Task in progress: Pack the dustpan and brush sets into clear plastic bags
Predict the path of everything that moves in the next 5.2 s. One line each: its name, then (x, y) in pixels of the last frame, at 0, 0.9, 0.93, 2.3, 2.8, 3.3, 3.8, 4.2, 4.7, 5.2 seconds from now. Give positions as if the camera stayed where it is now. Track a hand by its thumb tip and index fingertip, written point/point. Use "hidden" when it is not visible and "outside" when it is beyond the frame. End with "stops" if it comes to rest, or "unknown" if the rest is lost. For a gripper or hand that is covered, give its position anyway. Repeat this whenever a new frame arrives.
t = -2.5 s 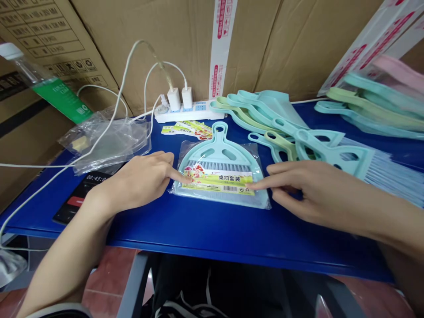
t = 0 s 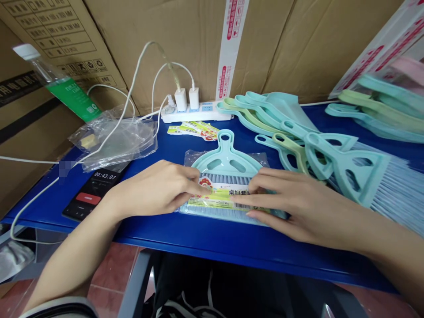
left hand: (191, 191)/(212, 199) (197, 196)/(214, 202) (197, 196)/(215, 202) (184, 191)/(204, 203) (172, 190)/(198, 199) (172, 189)/(192, 200) (172, 189)/(195, 200) (170, 188)/(189, 201) (181, 185)/(180, 196) (206, 179)/(188, 181)
right hand: (248, 206)/(228, 204) (242, 206)/(233, 207) (242, 205)/(234, 207) (248, 203)/(241, 209) (255, 202)/(252, 212) (266, 201)/(274, 215) (265, 197)/(277, 211) (264, 194)/(279, 210) (264, 180)/(271, 194) (258, 193)/(257, 205)

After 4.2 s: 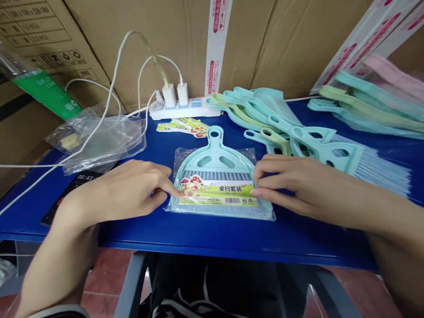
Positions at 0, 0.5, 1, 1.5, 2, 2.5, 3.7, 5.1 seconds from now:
left hand: (160, 188)/(181, 200) (171, 184)/(171, 196) (195, 177)/(178, 180) (191, 191)/(212, 193) (192, 194)/(210, 196) (195, 194)/(213, 195) (189, 194)/(207, 197) (162, 189)/(189, 196)
right hand: (252, 189)/(267, 203) (252, 175)/(259, 188) (247, 188)/(246, 199) (237, 208)/(220, 201) (237, 206)/(224, 201) (237, 203)/(225, 201) (237, 199)/(234, 205) (245, 196)/(249, 212)

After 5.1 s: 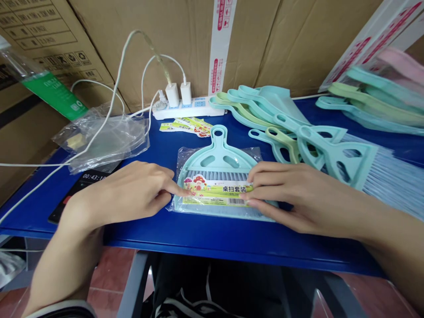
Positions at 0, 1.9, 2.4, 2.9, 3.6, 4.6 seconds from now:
left hand: (166, 188)/(192, 197) (164, 189)/(184, 200) (183, 175)/(180, 183) (194, 180)/(196, 182) (193, 174)/(195, 165) (191, 165)/(200, 150)
right hand: (250, 197)/(255, 213) (265, 191)/(270, 205) (266, 171)/(263, 182) (257, 184)/(248, 191) (254, 199)/(243, 203) (272, 194)/(256, 160)

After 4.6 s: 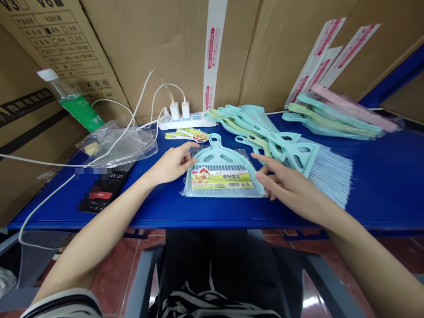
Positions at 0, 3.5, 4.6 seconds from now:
bagged mint dustpan and brush set with label: (220, 173) (375, 168) (390, 171)
stack of mint and green brushes: (298, 161) (268, 167) (266, 167)
mint brush with blue bristles: (310, 163) (274, 163) (270, 162)
left hand: (195, 160)/(201, 150) (273, 178)/(275, 163) (271, 177)/(270, 163)
right hand: (250, 172)/(241, 156) (367, 138)/(352, 135) (264, 137)/(269, 139)

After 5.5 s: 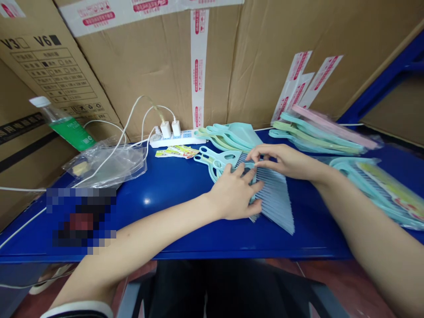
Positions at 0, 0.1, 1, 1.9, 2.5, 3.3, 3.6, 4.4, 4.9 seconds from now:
stack of mint and green brushes: (255, 188) (255, 188) (255, 188) (256, 188) (251, 185) (251, 185) (252, 184) (268, 173) (268, 178)
mint brush with blue bristles: (257, 183) (257, 183) (259, 178) (251, 178) (246, 170) (248, 169) (250, 169) (271, 164) (269, 165)
left hand: (261, 200)/(260, 184) (261, 200)/(260, 184) (258, 200)/(260, 183) (241, 170)/(251, 162) (236, 154)/(246, 152) (226, 151)/(237, 152) (205, 156)/(217, 156) (227, 186)/(226, 169) (244, 139)/(247, 139)
right hand: (248, 164)/(256, 167) (246, 162)/(255, 166) (255, 164)/(264, 165) (262, 152)/(260, 157) (270, 158)/(264, 163) (275, 149)/(269, 155) (232, 187)/(227, 157) (239, 180)/(235, 159) (247, 167)/(242, 163)

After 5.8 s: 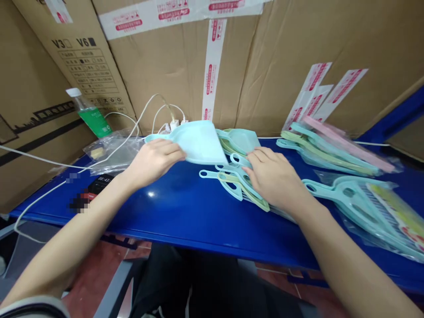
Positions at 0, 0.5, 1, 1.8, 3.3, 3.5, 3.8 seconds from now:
stack of mint and green brushes: (252, 188) (245, 182) stops
mint brush with blue bristles: (265, 175) (244, 176) (244, 172) (212, 204) (192, 209) stops
mint dustpan: (195, 143) (163, 200) (170, 205) (189, 212) (186, 216) stops
left hand: (182, 156)/(183, 160) (134, 219)/(149, 219) (146, 224)/(159, 226) (177, 223)/(181, 220) (175, 193)/(164, 197) (175, 194)/(163, 197) (174, 195)/(161, 200)
right hand: (243, 165)/(244, 166) (210, 180)/(212, 175) (212, 169)/(212, 167) (180, 194)/(182, 195) (186, 215)/(181, 184) (189, 204)/(186, 178) (209, 177)/(204, 172)

